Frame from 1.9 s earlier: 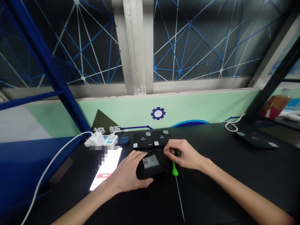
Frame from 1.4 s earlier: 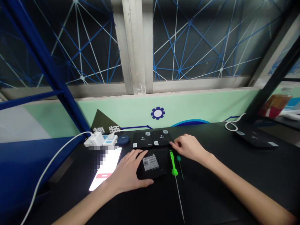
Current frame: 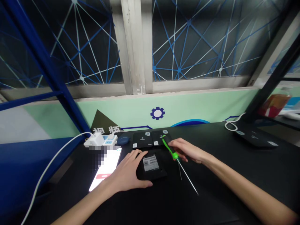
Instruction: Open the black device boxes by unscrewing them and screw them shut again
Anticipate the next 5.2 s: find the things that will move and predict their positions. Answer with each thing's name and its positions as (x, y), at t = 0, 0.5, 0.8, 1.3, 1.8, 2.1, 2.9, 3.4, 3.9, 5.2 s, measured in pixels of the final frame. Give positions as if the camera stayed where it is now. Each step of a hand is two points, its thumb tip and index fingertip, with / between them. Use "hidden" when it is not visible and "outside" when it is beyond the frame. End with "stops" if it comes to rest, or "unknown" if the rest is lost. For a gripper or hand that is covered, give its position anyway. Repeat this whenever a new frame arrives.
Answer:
black box cover with white label: (152, 165) (153, 164) (153, 164) (153, 167) (152, 171) (152, 171) (152, 169) (153, 169) stops
black box base shell: (153, 172) (153, 173) (154, 173) (155, 174) (154, 179) (153, 179) (153, 176) (154, 176) stops
long bright green screwdriver: (175, 156) (180, 136) (181, 134) (180, 138) (174, 158) (174, 164) (171, 166) stops
short dark green screwdriver: (178, 159) (178, 159) (178, 159) (178, 159) (178, 159) (178, 159) (178, 159) (179, 158) (177, 136) (166, 137)
left hand: (151, 184)/(149, 151) (150, 183)/(151, 146) (151, 183)/(151, 149) (152, 187)/(151, 155) (147, 165)/(146, 153) (143, 164)/(147, 151) (147, 167)/(147, 156) (153, 190)/(151, 155) (154, 187)/(153, 156) (154, 188)/(153, 156)
right hand: (168, 143)/(175, 153) (178, 130)/(179, 132) (181, 130)/(181, 131) (179, 131)/(177, 134) (166, 146)/(167, 140) (165, 154)/(164, 144) (174, 146)/(182, 149) (175, 148)/(182, 150) (177, 129)/(178, 124) (165, 135)/(170, 133)

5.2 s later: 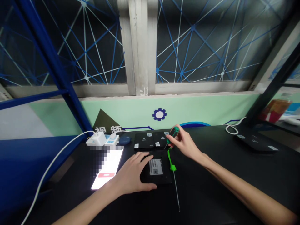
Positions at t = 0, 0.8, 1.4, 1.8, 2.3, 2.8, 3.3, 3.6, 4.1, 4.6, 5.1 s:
short dark green screwdriver: (171, 138) (159, 135) (161, 136) (160, 137) (160, 137) (162, 133) (181, 151) (184, 158) (183, 161) stops
left hand: (156, 188)/(155, 156) (155, 189)/(154, 157) (154, 190)/(156, 157) (153, 191)/(156, 159) (154, 192)/(155, 156) (155, 187)/(153, 154) (155, 188)/(154, 155) (154, 178)/(154, 156) (139, 158)/(138, 163) (140, 160)/(138, 167) (139, 161)/(137, 167)
right hand: (167, 136)/(172, 134) (155, 130)/(156, 132) (157, 129)/(159, 132) (156, 130)/(158, 133) (156, 131)/(158, 134) (159, 126)/(161, 129) (175, 145)/(175, 140) (178, 151)/(178, 146) (175, 149)/(177, 146) (171, 147)/(171, 145) (164, 187)/(153, 155)

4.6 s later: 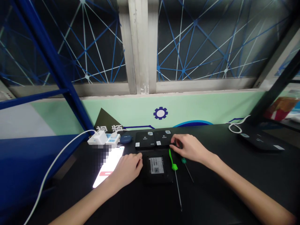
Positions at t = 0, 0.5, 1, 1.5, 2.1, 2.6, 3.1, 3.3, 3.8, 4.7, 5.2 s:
black box cover with white label: (157, 167) (157, 167) (157, 167) (158, 167) (158, 168) (160, 167) (164, 148) (163, 140) stops
right hand: (172, 147)/(173, 144) (165, 186)/(154, 155) (164, 187)/(156, 159) (165, 187)/(157, 160) (173, 186)/(155, 158) (172, 184)/(160, 161) (172, 162)/(169, 145) (169, 151)/(169, 138) (166, 148)/(164, 138) (170, 162)/(169, 162) (168, 163)/(167, 160)

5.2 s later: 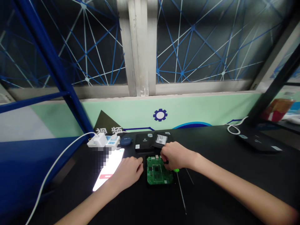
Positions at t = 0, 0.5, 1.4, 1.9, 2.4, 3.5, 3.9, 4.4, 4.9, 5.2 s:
green circuit board: (160, 170) (159, 172) (166, 148) (171, 142) (174, 139) (163, 159) (162, 164) (161, 167) (159, 169) (159, 169)
left hand: (140, 163)/(138, 170) (141, 158)/(146, 146) (143, 161)/(148, 148) stops
right hand: (169, 165)/(167, 162) (169, 167)/(168, 165) (171, 148)/(171, 148) (172, 145)/(173, 143) (173, 144)/(173, 141) (167, 159)/(169, 159) (168, 163)/(168, 162) (169, 165)/(168, 163) stops

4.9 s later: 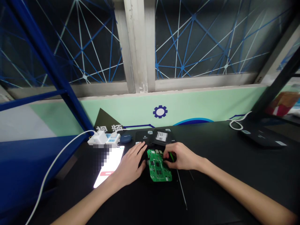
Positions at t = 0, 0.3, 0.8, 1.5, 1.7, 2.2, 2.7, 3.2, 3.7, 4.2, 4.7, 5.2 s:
right hand: (168, 162)/(168, 161) (168, 162)/(168, 160) (169, 162)/(168, 161) (170, 162)/(169, 161) (170, 162)/(169, 161) (170, 163)/(169, 162) (170, 162)/(170, 162) (170, 162)/(169, 161) (169, 161)/(168, 162) (167, 155)/(166, 155) (164, 146)/(163, 132) (163, 146)/(164, 133)

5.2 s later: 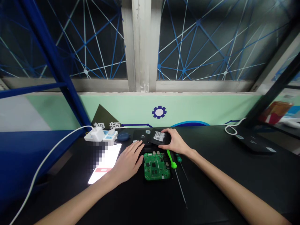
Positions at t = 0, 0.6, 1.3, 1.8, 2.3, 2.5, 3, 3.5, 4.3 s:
black box cover with white label: (159, 137) (164, 153) (164, 164) (161, 164) (157, 164) stops
right hand: (160, 146)/(162, 133) (171, 163)/(163, 148) (174, 181)/(162, 158) (171, 181)/(161, 156) (166, 182)/(159, 158) (166, 182)/(158, 157) (165, 180)/(154, 151) (161, 181)/(152, 153) (160, 180)/(150, 159)

